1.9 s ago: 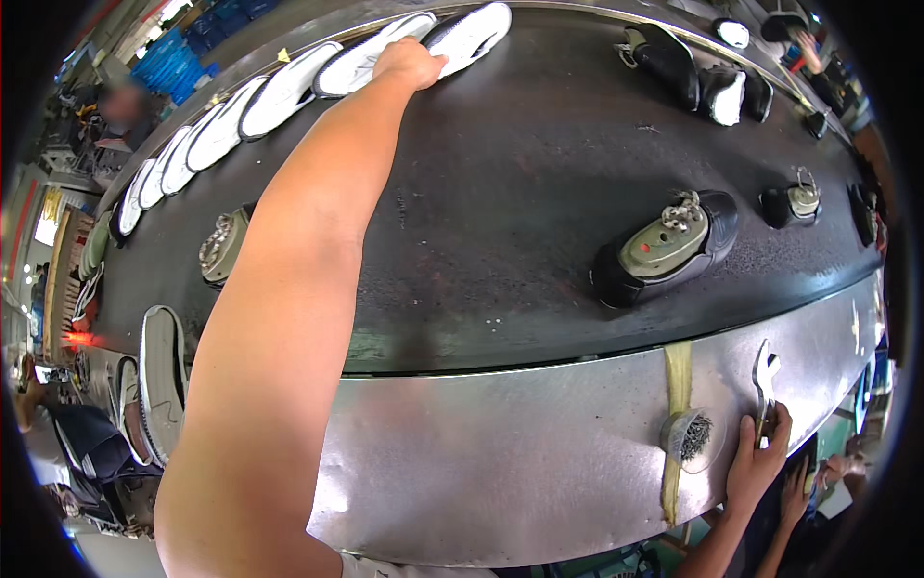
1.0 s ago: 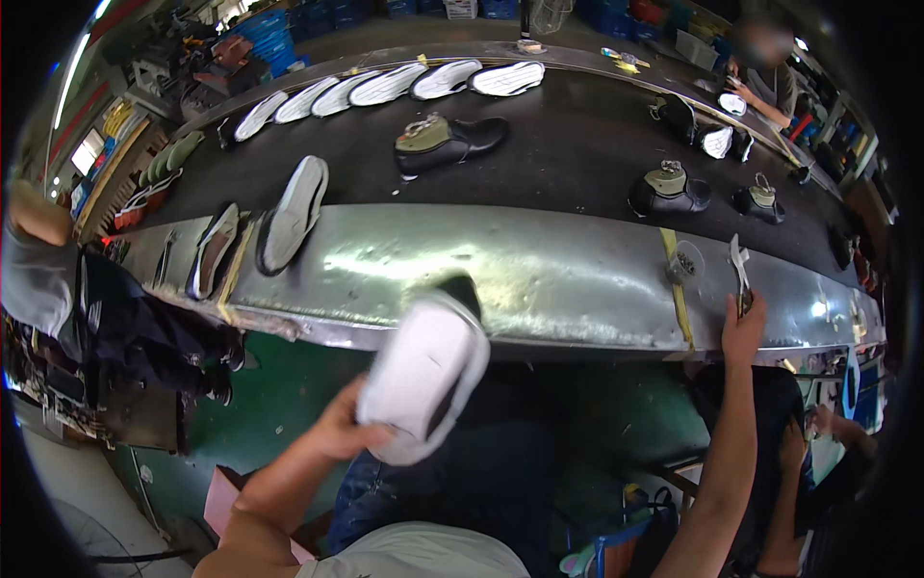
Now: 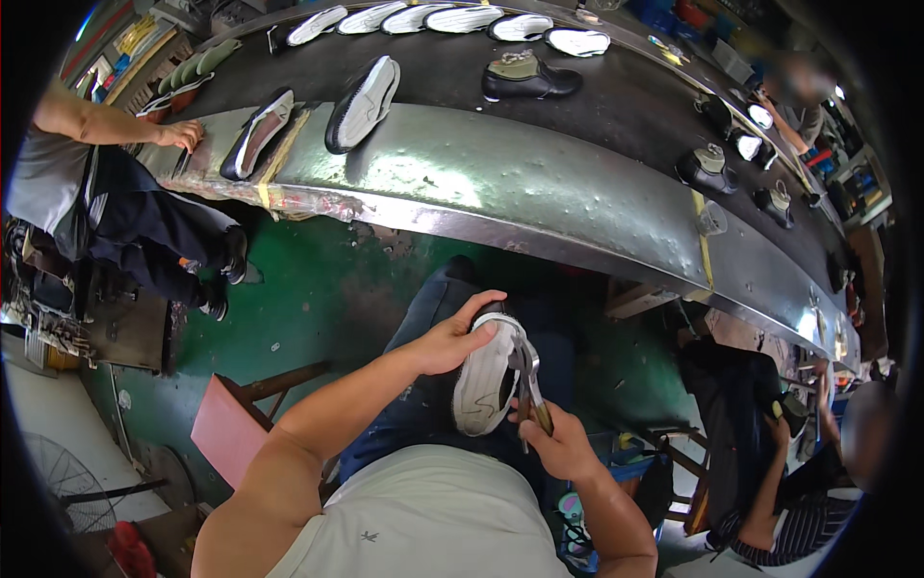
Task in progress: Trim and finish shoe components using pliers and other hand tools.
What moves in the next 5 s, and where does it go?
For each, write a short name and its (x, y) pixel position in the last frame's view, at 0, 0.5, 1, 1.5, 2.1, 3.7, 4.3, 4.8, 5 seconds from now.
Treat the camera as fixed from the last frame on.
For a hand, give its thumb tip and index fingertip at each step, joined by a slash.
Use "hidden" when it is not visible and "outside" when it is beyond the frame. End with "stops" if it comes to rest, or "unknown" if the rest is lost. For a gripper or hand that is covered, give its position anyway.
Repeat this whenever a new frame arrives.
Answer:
black shoe with white insole on green last: (488, 373) (485, 375) (490, 391) (502, 442) (520, 373) (525, 388) (527, 392) (528, 395) (533, 389)
metal lasting pliers: (531, 384) (524, 364) (555, 397) (572, 486) (584, 353) (527, 416) (578, 377) (556, 406) (557, 409)
left hand: (496, 332)/(503, 296) (495, 332)/(503, 303) (495, 379)/(509, 335) (489, 493)/(507, 468) (533, 354)/(524, 331) (501, 364)/(503, 369) (526, 401)/(544, 372) (490, 427)/(491, 378) (487, 429)/(503, 374)
right hand: (523, 425)/(519, 406) (522, 390)/(528, 373) (535, 439)/(538, 412) (525, 462)/(543, 444) (540, 384)/(559, 358) (529, 442)/(535, 423) (566, 409)/(569, 406) (556, 428)/(554, 428) (551, 437)/(549, 433)

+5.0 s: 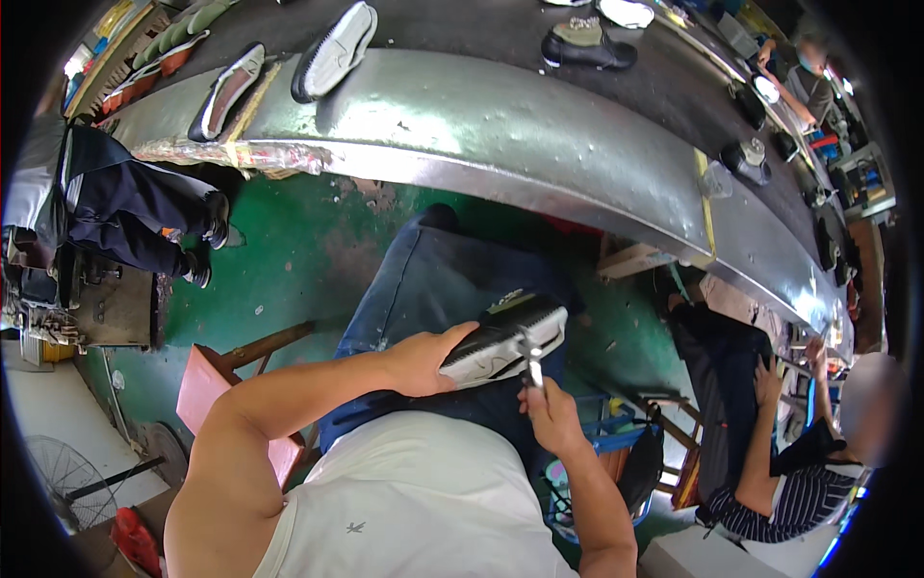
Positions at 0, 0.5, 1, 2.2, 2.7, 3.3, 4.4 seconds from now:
black shoe with white insole on green last: (504, 341) (490, 346) (510, 348) (541, 364) (545, 364) (540, 369) (564, 257)
metal lasting pliers: (531, 364) (559, 370) (534, 365) (550, 387) (579, 379) (555, 375) (533, 400)
left hand: (455, 384)/(473, 325) (524, 337)/(524, 298) (493, 345)/(486, 341) (528, 371)/(539, 326) (542, 368)/(566, 338) (510, 403)/(516, 348) (531, 236)/(586, 252)
right hand: (525, 394)/(524, 389) (549, 401)/(547, 387) (549, 398)/(558, 395) (564, 393)/(550, 397) (586, 397)/(575, 404) (571, 399)/(571, 403) (571, 393)/(616, 349)

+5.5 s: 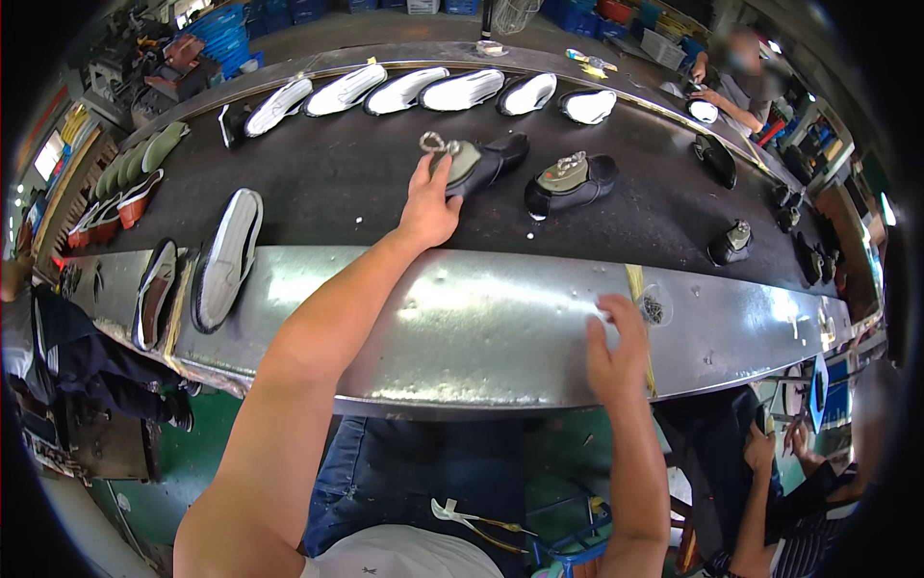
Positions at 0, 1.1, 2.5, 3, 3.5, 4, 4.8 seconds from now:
black shoe with white insole on green last: (478, 165) (500, 199) stops
black shoe on green last: (570, 184) (411, 314) (271, 538) (303, 518) (523, 276) (537, 198) (536, 260)
black shoe with white insole on green last: (227, 259) (227, 259) (227, 259) (227, 259) (227, 259) (221, 266) (414, 502)
left hand: (458, 200)/(445, 159) (401, 286)/(465, 289) (318, 464)/(367, 452) (367, 478)/(408, 462) (319, 313)/(305, 281) (208, 289)/(203, 271) (460, 504)/(456, 463)
right hand: (594, 322)/(604, 302) (427, 414)/(467, 338) (344, 519)/(351, 479) (393, 502)/(415, 458) (590, 304)/(606, 267) (526, 245)/(562, 212) (468, 560)/(467, 530)

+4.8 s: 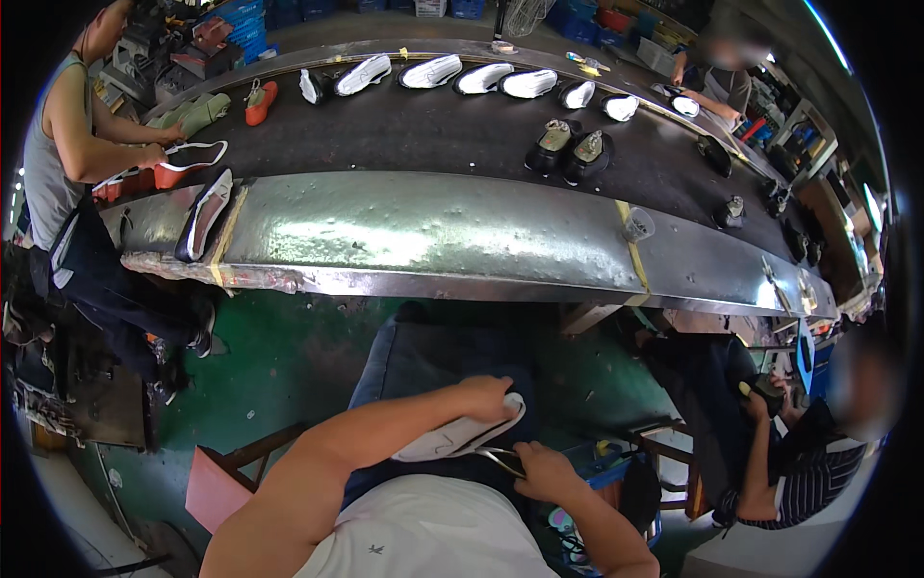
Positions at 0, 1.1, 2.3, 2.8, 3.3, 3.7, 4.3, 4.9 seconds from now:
metal lasting pliers: (502, 460) (425, 381) (479, 464) (479, 464) (479, 464) (479, 464) (479, 464) (505, 476)
black shoe with white insole on green last: (462, 429) (397, 402) (476, 440) (474, 417) (468, 422) (473, 416) (474, 375) (468, 415)
left hand: (514, 417)/(505, 383) (388, 368)/(393, 335) (459, 401)/(472, 378) (476, 449)/(468, 382) (474, 467)/(475, 425) (477, 457)/(475, 415) (465, 411)/(461, 347) (457, 392)/(454, 392)
right hand: (522, 482)/(519, 449) (430, 396)/(437, 390) (496, 433)/(470, 436) (503, 409)/(503, 402) (478, 415)/(475, 389) (484, 401)/(477, 378) (468, 412)/(484, 343) (528, 497)/(528, 469)

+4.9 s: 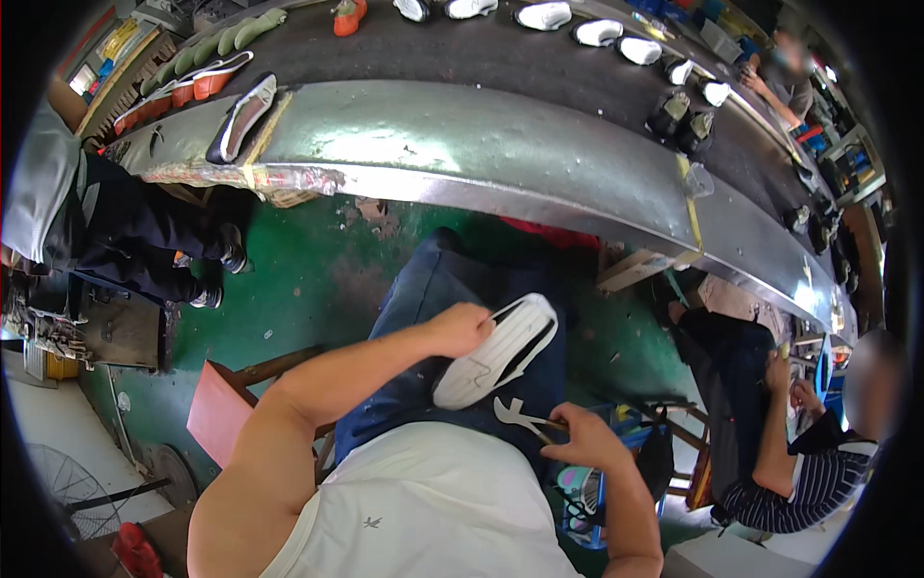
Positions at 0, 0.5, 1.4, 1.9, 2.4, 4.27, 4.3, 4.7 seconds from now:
metal lasting pliers: (528, 422) (532, 371) (557, 327) (525, 356) (572, 377) (530, 351) (531, 352) (574, 321)
black shoe with white insole on green last: (497, 351) (507, 355) (504, 347) (512, 349) (517, 319) (506, 346) (506, 346) (512, 353)
left hand: (491, 324)/(486, 325) (473, 377)/(490, 324) (506, 353)/(527, 328) (475, 386)/(481, 334) (547, 308)/(545, 254) (520, 312)/(502, 308) (521, 312)/(501, 308) (536, 330)/(518, 321)
right hand: (547, 450)/(552, 420) (542, 397)/(546, 386) (558, 358)/(558, 351) (526, 381)/(529, 380) (565, 392)/(557, 392) (515, 370)/(509, 377) (512, 371)/(507, 377) (561, 349)/(555, 364)

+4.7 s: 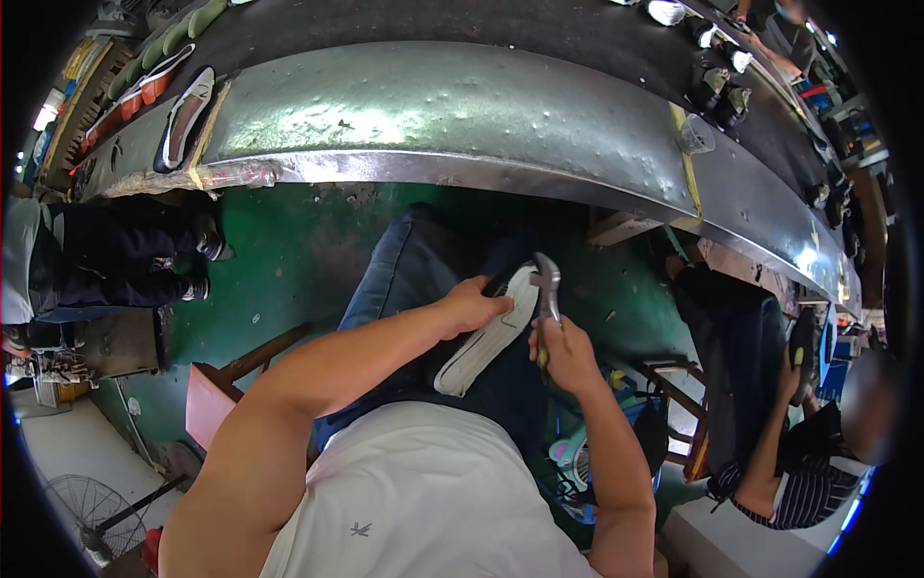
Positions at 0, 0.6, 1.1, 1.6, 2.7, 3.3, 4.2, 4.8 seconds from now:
metal lasting pliers: (547, 301) (504, 359) (497, 347) (495, 397) (548, 332) (607, 144) (605, 159) (605, 159)
black shoe with white insole on green last: (488, 329) (485, 329) (474, 321) (486, 333) (473, 326) (501, 103) (695, 66) (696, 55)
left hand: (511, 305)/(494, 293) (514, 310)/(488, 285) (488, 306)/(484, 286) (497, 332)/(483, 285) (490, 303)/(465, 280) (464, 100)/(515, 121) outside outside
right hand: (537, 328)/(533, 343) (525, 387)/(527, 367) (508, 361)/(512, 349) (509, 418)/(522, 412) (553, 333)/(536, 350) (602, 151)/(622, 125) (690, 125)/(715, 112) (690, 116)/(713, 103)

